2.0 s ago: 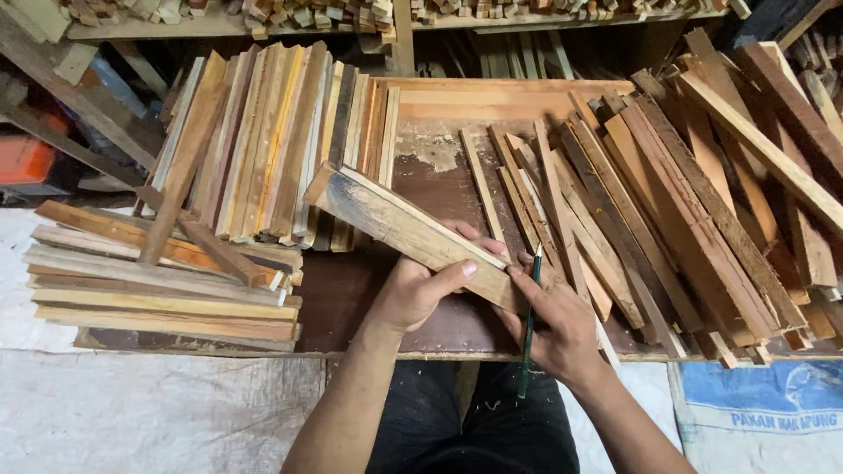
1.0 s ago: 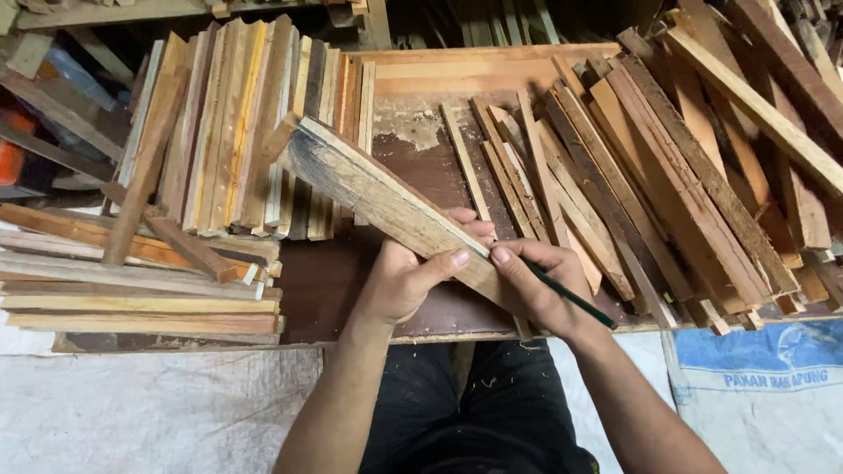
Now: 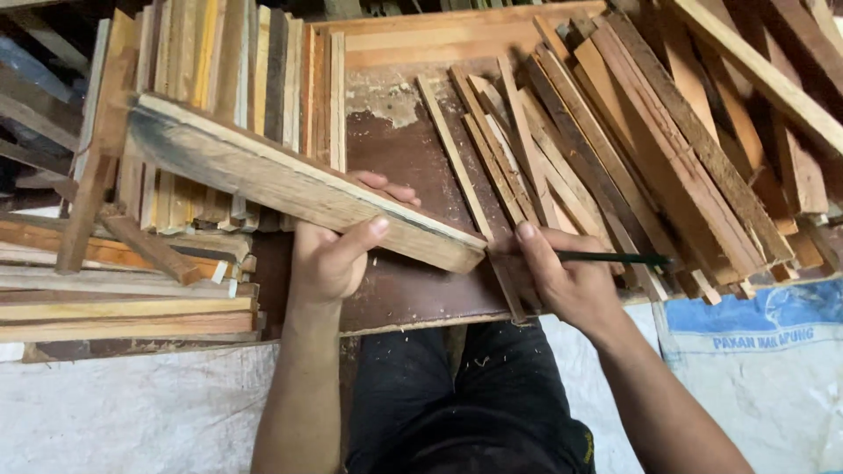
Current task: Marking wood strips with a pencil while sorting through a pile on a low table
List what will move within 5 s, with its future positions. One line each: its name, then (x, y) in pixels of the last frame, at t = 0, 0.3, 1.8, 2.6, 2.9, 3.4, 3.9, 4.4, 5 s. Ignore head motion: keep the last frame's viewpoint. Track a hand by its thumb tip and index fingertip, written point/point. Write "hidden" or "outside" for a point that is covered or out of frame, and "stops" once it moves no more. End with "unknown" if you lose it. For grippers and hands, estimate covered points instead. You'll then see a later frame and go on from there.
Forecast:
wooden marking guide with end stop and dark stain: (303, 191) (371, 209) (336, 208) (343, 197) (379, 197) (398, 177) (376, 179) (310, 210) (316, 216)
dark green pencil: (593, 257) (580, 257) (547, 269) (504, 290) (517, 268) (517, 253) (568, 149) (427, 166) (363, 171)
short pale wood strip: (314, 169) (367, 171) (335, 177) (358, 174) (394, 174) (417, 157) (467, 58) (365, 117) (341, 121)
left hand: (388, 226)/(385, 183) (468, 254)/(458, 215) (448, 266)/(444, 217) (408, 231)/(398, 188) (405, 194)/(417, 171) (410, 188)/(418, 182) (380, 179)/(402, 185) (320, 208)/(354, 225) (321, 218)/(353, 234)
right hand: (520, 232)/(505, 261) (499, 215)/(485, 200) (449, 238)/(432, 252) (441, 249)/(426, 239) (439, 241)/(433, 262) (446, 226)/(433, 253) (490, 123)/(471, 166) (378, 160)/(374, 168) (341, 159)/(348, 174)

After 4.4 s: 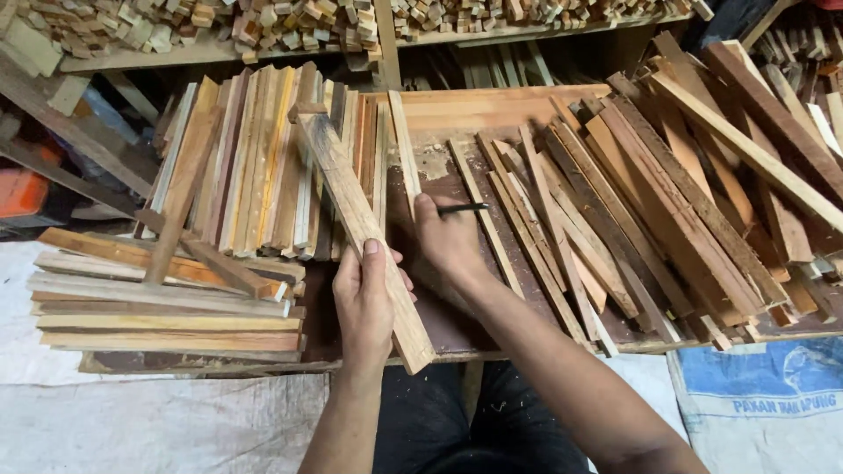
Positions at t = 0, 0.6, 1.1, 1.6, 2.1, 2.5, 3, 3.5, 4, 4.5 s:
wooden marking guide with end stop and dark stain: (362, 237) (365, 243) (405, 236) (507, 204) (549, 149) (559, 187) (541, 206) (504, 249) (489, 251) (495, 248)
dark green pencil: (457, 208) (398, 210) (496, 322) (561, 332) (565, 288) (589, 320) (580, 329) (580, 302) (550, 312) (586, 301)
short pale wood strip: (407, 165) (384, 167) (378, 183) stops
long thin pale wood strip: (490, 230) (490, 230) (490, 230) (490, 230) (490, 230) (500, 235) (500, 208) stops
long reddish-brown wood strip: (557, 230) (557, 230) (557, 230) (557, 230) hidden hidden hidden (566, 206) (525, 269) (537, 284)
left hand: (372, 235)/(397, 252) (370, 244)/(394, 261) (403, 234)/(427, 247) (507, 239)/(514, 229) (499, 265)/(512, 263) (528, 263)/(499, 269) (512, 220)/(514, 246) (517, 232)/(511, 236) (492, 229)/(487, 235) (490, 238)/(489, 240)
right hand: (416, 201)/(409, 208) (381, 199)/(384, 213) (430, 273)/(438, 247) (501, 289)/(521, 254) (536, 243)/(570, 211) (550, 273)/(584, 242) (546, 287)/(572, 255) (568, 277)/(587, 253) (533, 276)/(540, 260) (567, 251)/(563, 233)

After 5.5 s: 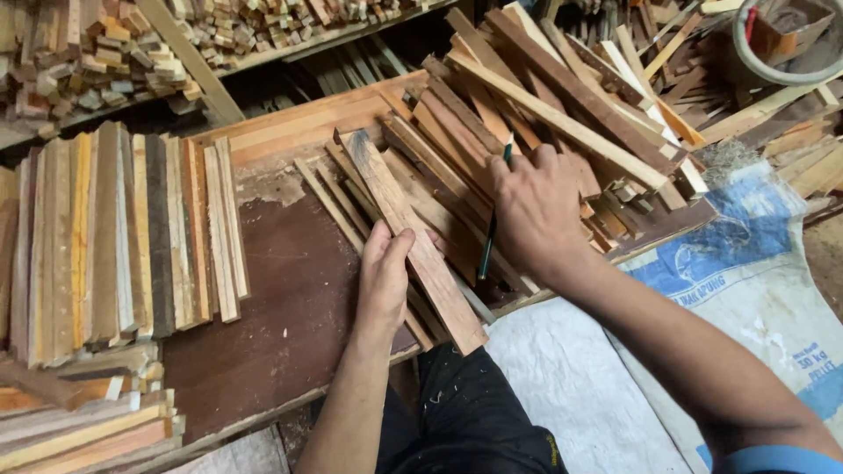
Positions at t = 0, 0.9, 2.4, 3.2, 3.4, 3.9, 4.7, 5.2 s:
wooden marking guide with end stop and dark stain: (411, 240) (369, 275) (333, 215) (263, 267) (267, 267) (285, 284) (246, 284) (118, 322)
dark green pencil: (494, 211) (465, 258) (416, 296) (373, 328) (379, 328) (407, 295) (343, 285) (430, 273)
orange wood strip: hidden (366, 210) (271, 247) (262, 242) (266, 241) (281, 253) (230, 240) (131, 294)
left hand: (398, 241)/(402, 231) (345, 224)/(327, 198) (311, 260)/(307, 246) (343, 284)/(340, 244) (338, 284)/(338, 245) (356, 295)/(349, 258) (342, 326)/(331, 291) (208, 318)/(195, 276)
right hand: (520, 207)/(499, 174) (403, 243)/(392, 224) (369, 299)/(388, 254) (351, 323)/(336, 274) (365, 322)/(351, 279) (387, 280)/(366, 240) (232, 264)/(216, 269) (375, 281)/(365, 301)

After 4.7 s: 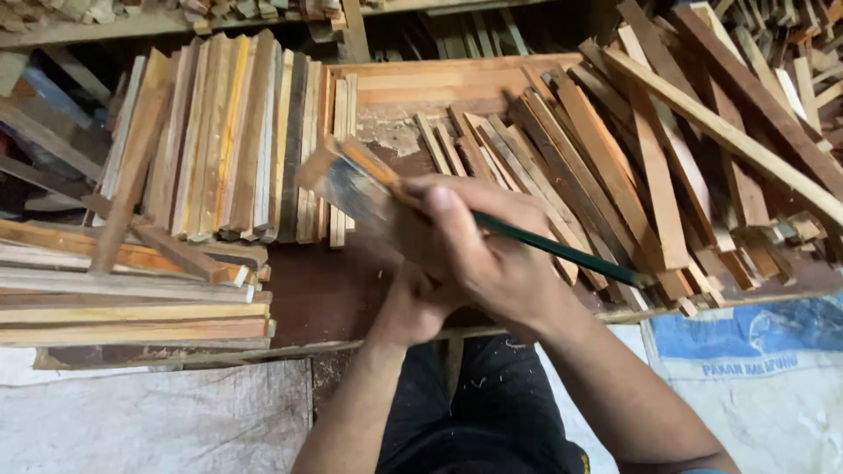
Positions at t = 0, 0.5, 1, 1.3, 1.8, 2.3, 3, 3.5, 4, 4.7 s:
wooden marking guide with end stop and dark stain: (382, 217) (290, 217) (379, 216) (350, 225) (336, 204) (354, 235) (337, 251) (388, 207) (529, 194) (556, 184)
dark green pencil: (533, 241) (571, 258) (514, 224) (518, 252) (544, 282) (467, 232) (368, 197) (456, 345) (589, 326) (605, 323)
orange wood strip: (382, 171) (305, 195) (375, 169) (348, 193) (348, 185) (404, 152) (360, 156) (367, 164) stops
long thin pale wood strip: (440, 158) (440, 158) (440, 158) (440, 158) (440, 158) (440, 158) (440, 158) (440, 158) (440, 158) (498, 215)
rough reddish wood strip: (474, 158) (474, 158) (474, 158) (474, 158) (474, 158) (474, 158) (474, 158) (474, 158) (474, 158) (531, 221)
left hand: (461, 284)/(458, 248) (366, 237)/(357, 195) (479, 301)/(480, 277) (427, 266)/(431, 234) (382, 235)/(376, 182) (371, 225)/(365, 198) (345, 240)/(346, 216) (410, 210)/(408, 190) (488, 240)/(460, 230) (515, 247)/(494, 250)
right hand: (432, 190)/(407, 191) (508, 250)/(490, 267) (402, 171)/(376, 165) (433, 223)/(414, 244) (476, 229)/(457, 214) (431, 210)/(423, 212) (370, 189)/(370, 188) (418, 306)/(439, 267) (539, 290)/(569, 259) (555, 285)/(589, 257)

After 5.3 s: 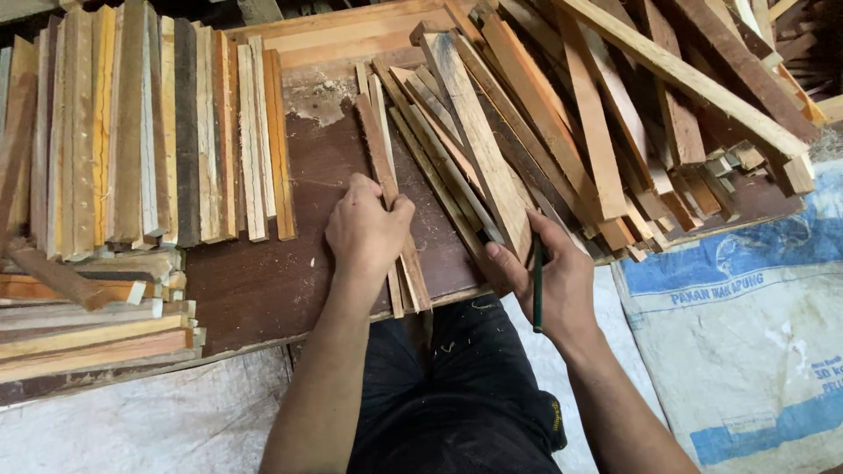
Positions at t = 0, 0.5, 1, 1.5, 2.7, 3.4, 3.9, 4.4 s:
wooden marking guide with end stop and dark stain: (477, 142) (496, 143) (567, 133) (533, 148) (315, 204) (302, 218) (282, 214) (341, 235)
dark green pencil: (537, 276) (553, 304) (605, 317) (601, 314) (443, 303) (444, 309) (450, 318) (442, 260)
light tan wood strip: hidden hidden (491, 93) (385, 83) hidden (311, 188) (291, 187) (330, 184)
long thin pale wood strip: (381, 191) (278, 182) stops
rough reddish wood strip: (391, 200) (281, 206) stops
left hand: (405, 204)/(386, 201) (476, 205)/(474, 196) (520, 157)/(528, 156) (423, 118)/(416, 124) (385, 259)/(391, 213) (379, 257)/(382, 216) (372, 256)/(374, 217) (443, 304)/(437, 249)
right hand: (487, 247)/(523, 213) (501, 261)/(536, 224) (547, 259)/(585, 224) (534, 268)/(550, 234) (403, 290)/(413, 231) (416, 289)/(420, 246) (404, 307)/(430, 234) (322, 209)/(288, 195)

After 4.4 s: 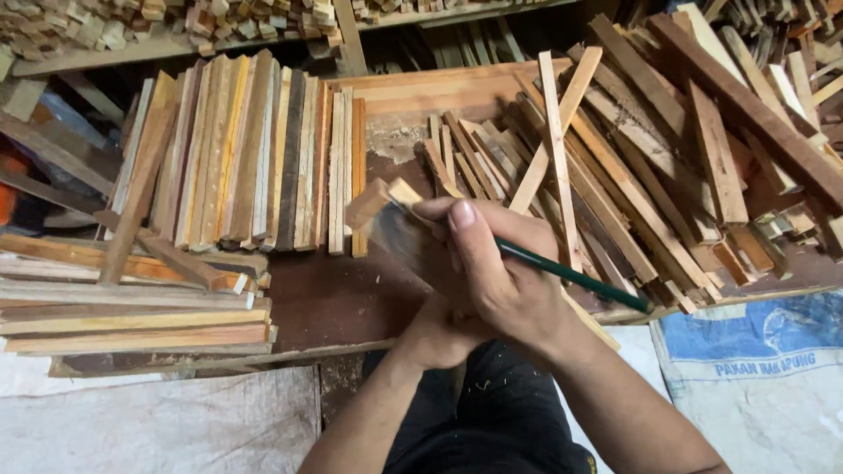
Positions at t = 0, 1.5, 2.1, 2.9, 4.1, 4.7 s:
wooden marking guide with end stop and dark stain: (421, 253) (408, 248) (339, 240) (347, 267) (406, 259) (433, 254)
dark green pencil: (547, 266) (589, 279) (612, 314) (430, 210) hidden (518, 233)
light tan wood strip: (419, 208) (434, 219) (326, 226) (355, 168) (426, 156) (426, 156)
narrow cream wood strip: (560, 161) (560, 161) (560, 161) (560, 161) (560, 161) (536, 143)
long thin yellowish wood strip: (569, 300) (569, 300) (569, 300) (569, 300) (505, 239) (455, 242)
left hand: (510, 324)/(505, 275) (482, 324)/(488, 285) (401, 268)/(400, 218) (354, 251)/(354, 226) (417, 240)/(415, 221) (444, 230)/(441, 214)
right hand: (458, 215)/(418, 205) (497, 219)/(465, 234) (533, 262)/(505, 268) (404, 192)/(402, 193) (494, 259)/(501, 247) (534, 225)/(539, 193)

